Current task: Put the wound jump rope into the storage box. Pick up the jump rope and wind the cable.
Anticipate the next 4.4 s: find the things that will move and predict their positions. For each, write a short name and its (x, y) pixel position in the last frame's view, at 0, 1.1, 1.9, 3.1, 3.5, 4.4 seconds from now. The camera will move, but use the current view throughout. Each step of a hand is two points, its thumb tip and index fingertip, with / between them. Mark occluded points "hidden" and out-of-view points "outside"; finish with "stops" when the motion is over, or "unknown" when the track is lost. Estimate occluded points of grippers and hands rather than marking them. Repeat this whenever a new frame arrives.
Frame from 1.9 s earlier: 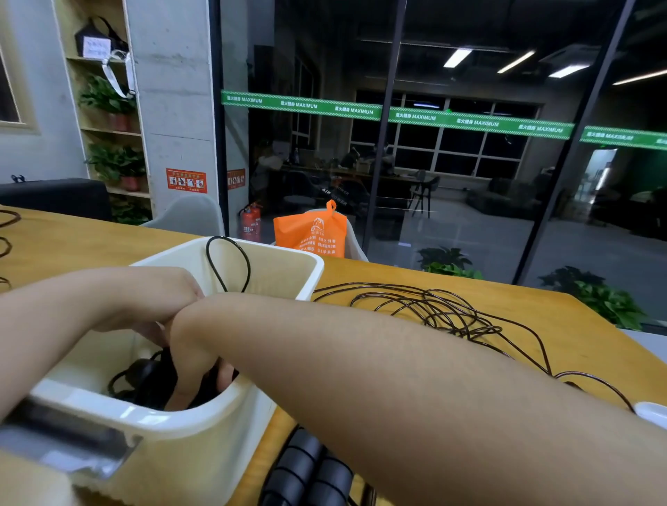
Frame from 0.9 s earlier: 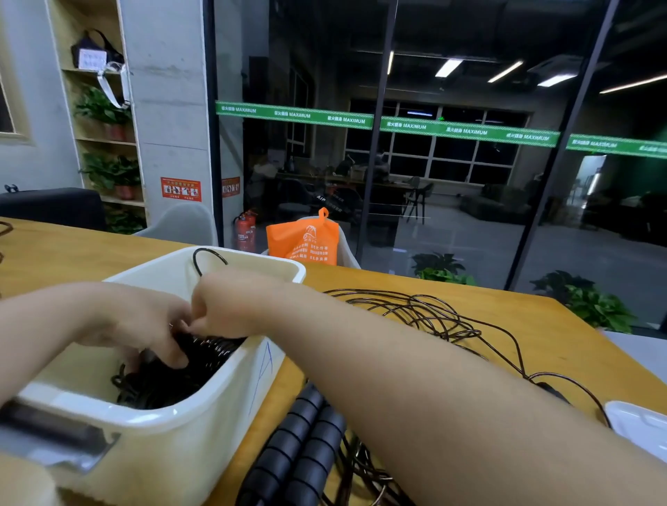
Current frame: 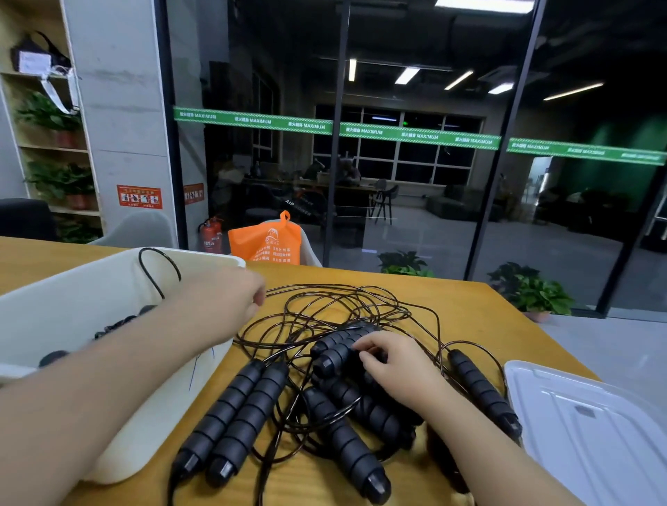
black jump rope with foam handles: (342, 346) (347, 338) (341, 331) (340, 277) (352, 304) (440, 331)
left hand: (259, 287)/(265, 290) (339, 357)/(327, 322) (339, 350)/(327, 338) (339, 297)/(343, 307) (363, 334)/(366, 320) (385, 305)/(368, 250)
right hand: (359, 350)/(346, 344) (366, 365)/(355, 369) (367, 364)/(355, 369) (389, 210)/(369, 236) (367, 251)/(353, 272) (433, 376)/(419, 332)

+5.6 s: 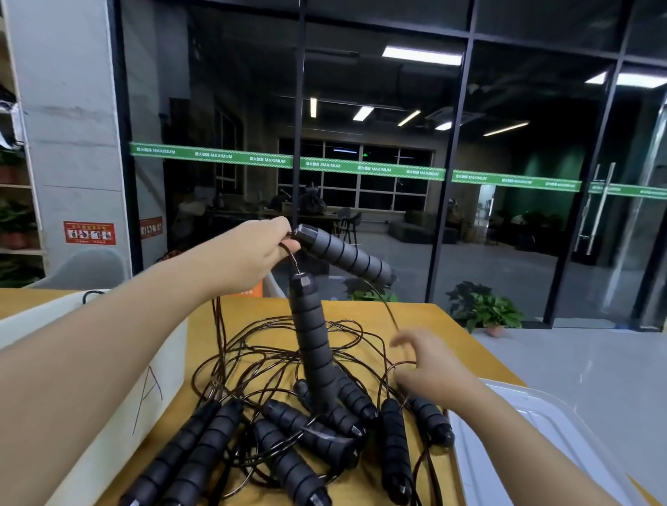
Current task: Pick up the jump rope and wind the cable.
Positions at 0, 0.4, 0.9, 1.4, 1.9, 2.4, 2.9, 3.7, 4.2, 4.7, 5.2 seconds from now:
black jump rope with foam handles: (325, 297) (338, 296) (388, 306) (402, 318) (368, 297) (460, 277) (472, 301) (480, 325) (505, 343) (486, 342) (495, 346)
left hand: (301, 243)/(288, 255) (323, 249)/(307, 261) (296, 240)/(297, 236) (293, 276)/(288, 298) (324, 320)/(315, 322) (293, 309)/(311, 272) (305, 317)/(295, 314) (284, 258)/(300, 270) (217, 252)/(227, 256) (366, 339)/(353, 314) (334, 286)/(348, 301)
right hand: (390, 362)/(385, 346) (299, 324)/(352, 241) (372, 304)/(382, 298) (381, 301)/(375, 305) (346, 283)/(335, 277) (444, 260)/(441, 260) (453, 284)/(449, 285) (470, 306)/(469, 315) (491, 327)/(496, 340) (469, 328)/(476, 341) (477, 331)/(484, 342)

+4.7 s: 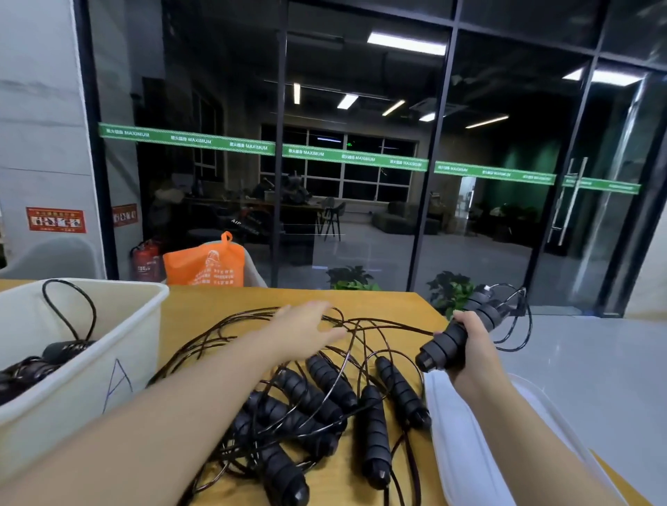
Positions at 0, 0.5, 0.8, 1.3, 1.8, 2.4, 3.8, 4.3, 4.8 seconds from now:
black jump rope with foam handles: (464, 329) (472, 332) (468, 336) (474, 329) (475, 336) (461, 345) (416, 395) (431, 390) (429, 383)
left hand: (347, 327)/(334, 302) (313, 274)/(328, 288) (231, 248)/(248, 261) (248, 285)/(250, 271) (236, 274)/(273, 294) (329, 305)/(345, 306) (311, 238)/(271, 232) (329, 214)/(291, 218) (272, 177)/(235, 191)
right hand: (447, 315)/(454, 328) (456, 318)/(462, 329) (451, 319)/(458, 331) (460, 310)/(455, 314) (472, 316)/(442, 312) (465, 335)/(424, 328) (386, 387)/(400, 365) (332, 287)/(332, 269) (384, 331)/(378, 328)

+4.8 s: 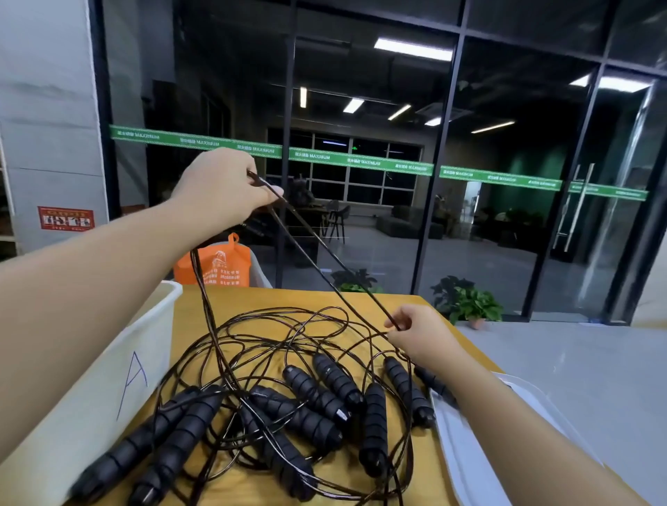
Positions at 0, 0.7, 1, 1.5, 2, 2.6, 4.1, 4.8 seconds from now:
black jump rope with foam handles: (432, 381) (455, 385) (439, 392) (453, 403) (446, 389) (400, 317) (397, 370) (392, 383)
left hand: (285, 182)/(250, 194) (224, 148)/(193, 172) (204, 140)/(171, 167) (216, 138)/(181, 166) (214, 136)/(179, 163) (250, 160)/(210, 191) (304, 292)/(287, 332) (332, 218)/(328, 241)
right hand: (389, 331)/(384, 328) (367, 360)/(367, 352) (375, 338)/(374, 349) (361, 337)/(365, 335) (356, 326)/(368, 329) (392, 192)/(379, 216) (362, 235)/(363, 249) (331, 246)/(328, 261)

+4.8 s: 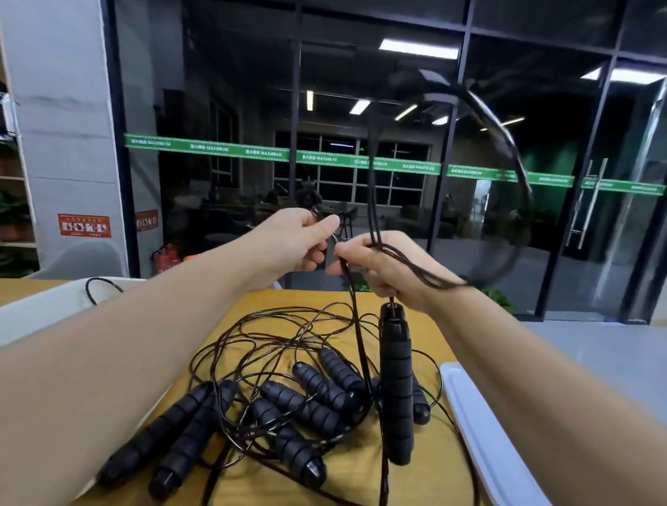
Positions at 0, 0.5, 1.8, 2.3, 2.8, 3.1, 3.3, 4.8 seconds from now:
black jump rope with foam handles: (396, 376) (403, 351) (396, 374) (379, 371) (344, 361) (339, 362) (329, 366) (334, 359)
left hand: (336, 218)/(333, 240) (370, 333)/(371, 347) (307, 204)/(310, 191) (345, 290)/(343, 286) (368, 327)/(359, 311) (349, 325)/(343, 318) (336, 330)/(333, 324) (344, 316)/(341, 307)
right hand: (336, 244)/(333, 259) (368, 213)/(363, 226) (379, 240)/(368, 262) (358, 239)/(336, 260) (347, 231)/(322, 245) (346, 235)/(330, 252) (331, 249)/(326, 285) (359, 282)/(353, 284)

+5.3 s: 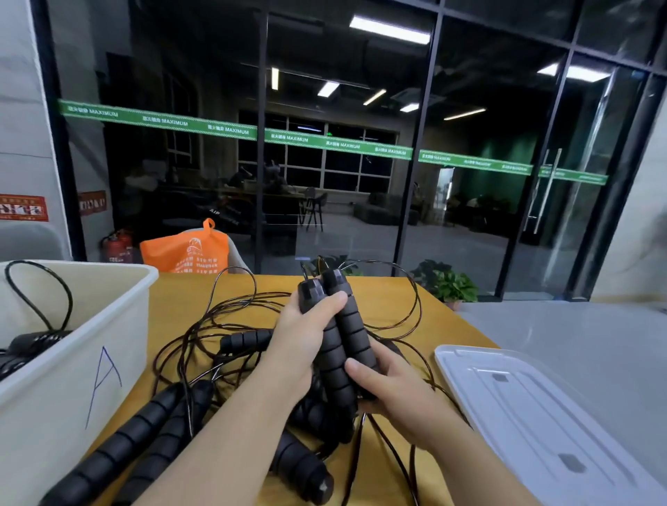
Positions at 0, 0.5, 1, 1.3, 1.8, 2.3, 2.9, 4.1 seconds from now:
black jump rope with foam handles: (338, 339) (333, 350) (339, 339) (367, 331) (403, 318) (417, 316) (431, 311) (427, 317)
left hand: (345, 293)/(340, 284) (341, 295)/(337, 279) (344, 300)/(330, 279) (316, 280)/(297, 261) (355, 286)/(377, 279) (405, 335)/(416, 290) (384, 366)/(405, 323) (402, 358)/(419, 325)
right hand: (337, 359)/(331, 343) (341, 375)/(323, 364) (316, 400)/(338, 328) (363, 396)/(359, 357) (385, 374)/(365, 342) (397, 324)/(370, 321) (411, 317)/(385, 319) (397, 329)/(381, 328)

